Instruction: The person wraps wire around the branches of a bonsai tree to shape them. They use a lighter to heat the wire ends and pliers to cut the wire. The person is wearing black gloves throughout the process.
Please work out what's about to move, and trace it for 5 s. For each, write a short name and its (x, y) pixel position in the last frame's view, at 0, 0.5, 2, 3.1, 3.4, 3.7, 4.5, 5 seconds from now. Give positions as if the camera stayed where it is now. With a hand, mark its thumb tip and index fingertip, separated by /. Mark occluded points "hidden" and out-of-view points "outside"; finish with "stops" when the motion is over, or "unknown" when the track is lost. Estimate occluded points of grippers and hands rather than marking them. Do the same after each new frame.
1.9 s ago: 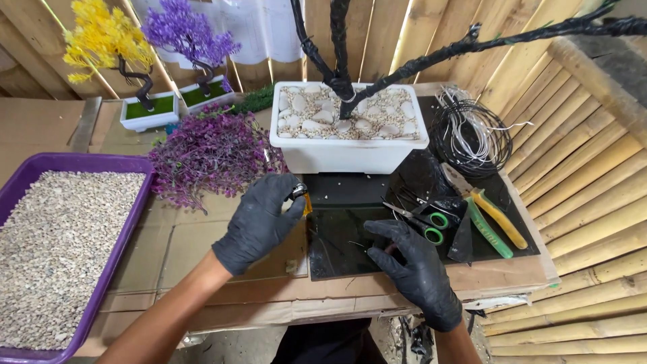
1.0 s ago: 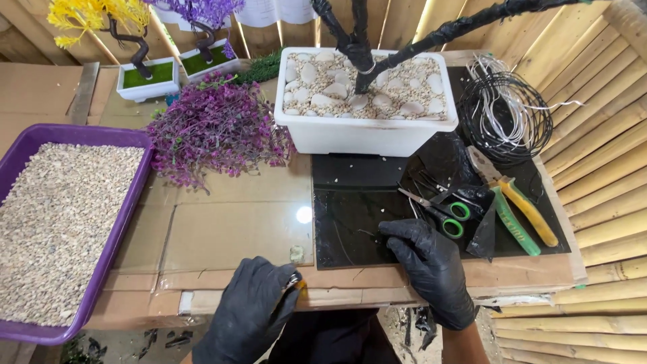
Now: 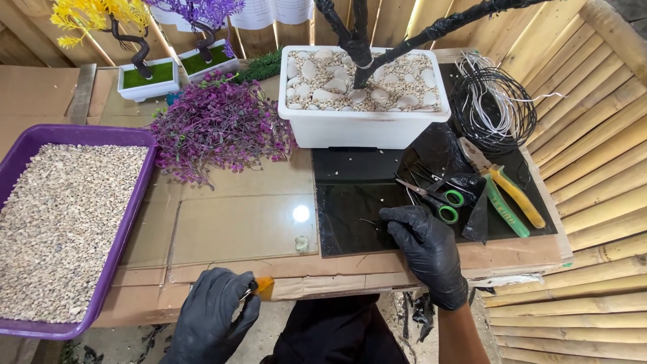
yellow lighter: (260, 287) (246, 299) (360, 210) stops
black plastic strip: (477, 216) (477, 216) (477, 216) (397, 192) (379, 230) (339, 235) (362, 172) (388, 38)
left hand: (254, 291)/(250, 279) (245, 308)/(234, 295) (366, 178)/(357, 176) (406, 208)/(392, 166) (387, 214)/(385, 203) (358, 217)/(357, 187) (353, 179)/(353, 167) (372, 53)/(363, 63)
right hand: (392, 223)/(384, 211) (392, 225)/(384, 212) (399, 223)/(393, 212) (405, 182)/(402, 179) (385, 195)/(393, 179) (377, 195)/(379, 184) (376, 167)/(380, 159) (427, 47)/(430, 42)

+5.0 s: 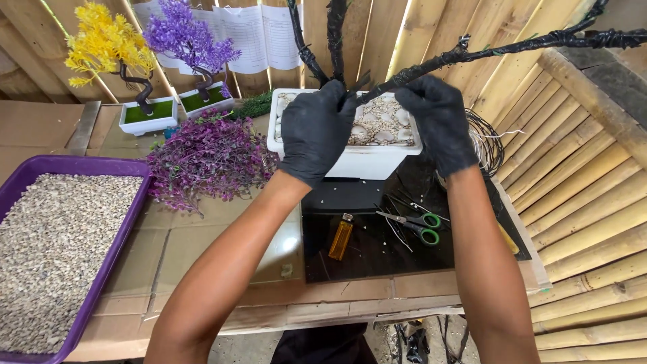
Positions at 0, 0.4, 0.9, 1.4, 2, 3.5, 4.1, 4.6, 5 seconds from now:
black plastic strip: (362, 85) (354, 93) (337, 108) (337, 115) (334, 115) (335, 119) (338, 121) (333, 120) (331, 119)
left hand: (348, 97)/(341, 105) (357, 91)/(347, 104) (327, 118)/(316, 134) (326, 129)/(308, 147) (322, 131)/(316, 133) (332, 121)/(321, 146) (338, 128)/(322, 143) (325, 129)/(313, 146) (318, 131)/(308, 138)
right hand: (394, 93)/(396, 89) (370, 83)/(360, 77) (370, 84)/(364, 72) (361, 90)/(356, 80) (361, 88)/(354, 85) (355, 77)/(357, 86) (354, 79)/(371, 85) (351, 86)/(360, 90) (356, 87)/(363, 95)

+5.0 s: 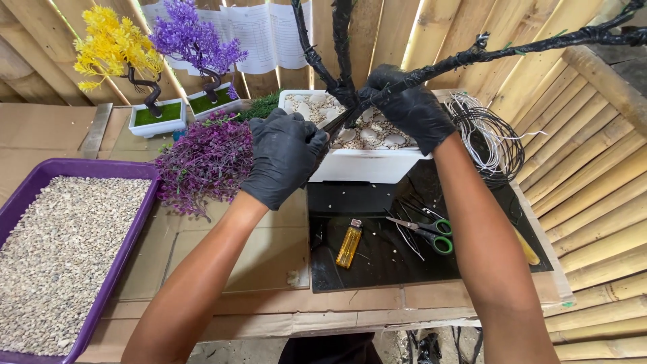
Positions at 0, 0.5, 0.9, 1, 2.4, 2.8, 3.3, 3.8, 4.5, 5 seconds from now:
black plastic strip: (339, 122) (330, 117) (329, 113) (326, 113) (330, 108) (334, 99) (342, 98) (345, 98) stops
left hand: (325, 134)/(315, 141) (310, 125)/(305, 128) (310, 118)/(305, 120) (308, 119)/(303, 121) (327, 102)/(303, 81) (315, 82)/(311, 88) (331, 74)/(348, 73) (357, 76)/(358, 80) (346, 79)/(349, 83) (348, 67)/(347, 79)
right hand: (366, 88)/(372, 97) (361, 75)/(360, 78) (353, 94)/(359, 93) (349, 97)/(358, 97) (363, 98)/(363, 99) (367, 92)/(359, 99) (369, 94)/(360, 96) (364, 93)/(356, 94) (361, 98)/(348, 77) (374, 62)/(357, 66)

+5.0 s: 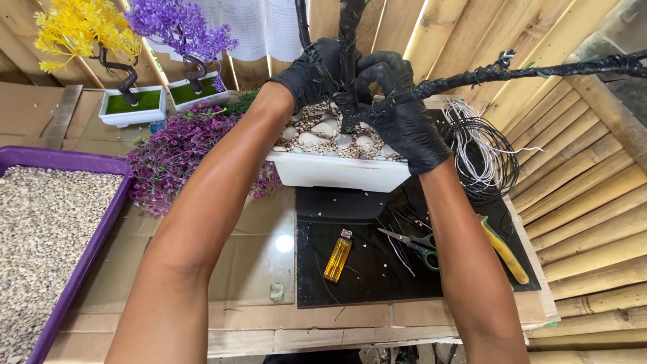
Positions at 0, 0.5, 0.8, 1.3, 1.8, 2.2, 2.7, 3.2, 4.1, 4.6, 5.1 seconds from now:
left hand: (347, 65)/(344, 77) (366, 56)/(355, 54) (363, 68)/(364, 59) (353, 60)/(362, 57) (340, 128)/(334, 108) (336, 122)/(342, 112) (349, 115)/(344, 112) (355, 114)/(348, 98) (354, 113)/(345, 108) (352, 112)/(346, 101) (349, 114)/(344, 102)
right hand: (380, 65)/(360, 67) (356, 96)/(343, 72) (356, 98)/(352, 68) (357, 101)/(357, 93) (393, 62)/(394, 81) (394, 65)/(398, 78) (393, 69)/(401, 80) (370, 102)/(370, 104) (363, 118)/(367, 114) (371, 113)/(372, 112) (389, 94)/(375, 62)

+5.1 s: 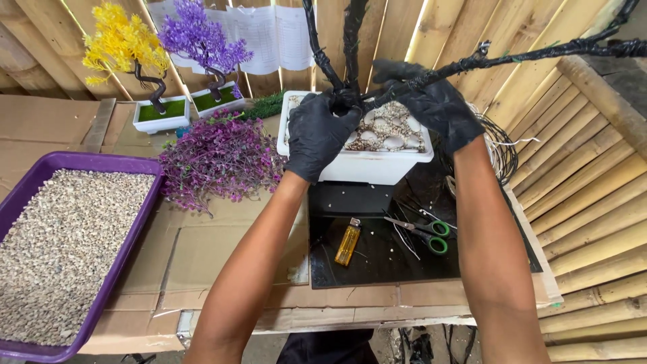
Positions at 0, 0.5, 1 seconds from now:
right hand: (390, 91)/(376, 64) (374, 93)/(380, 92) (378, 98)/(390, 98)

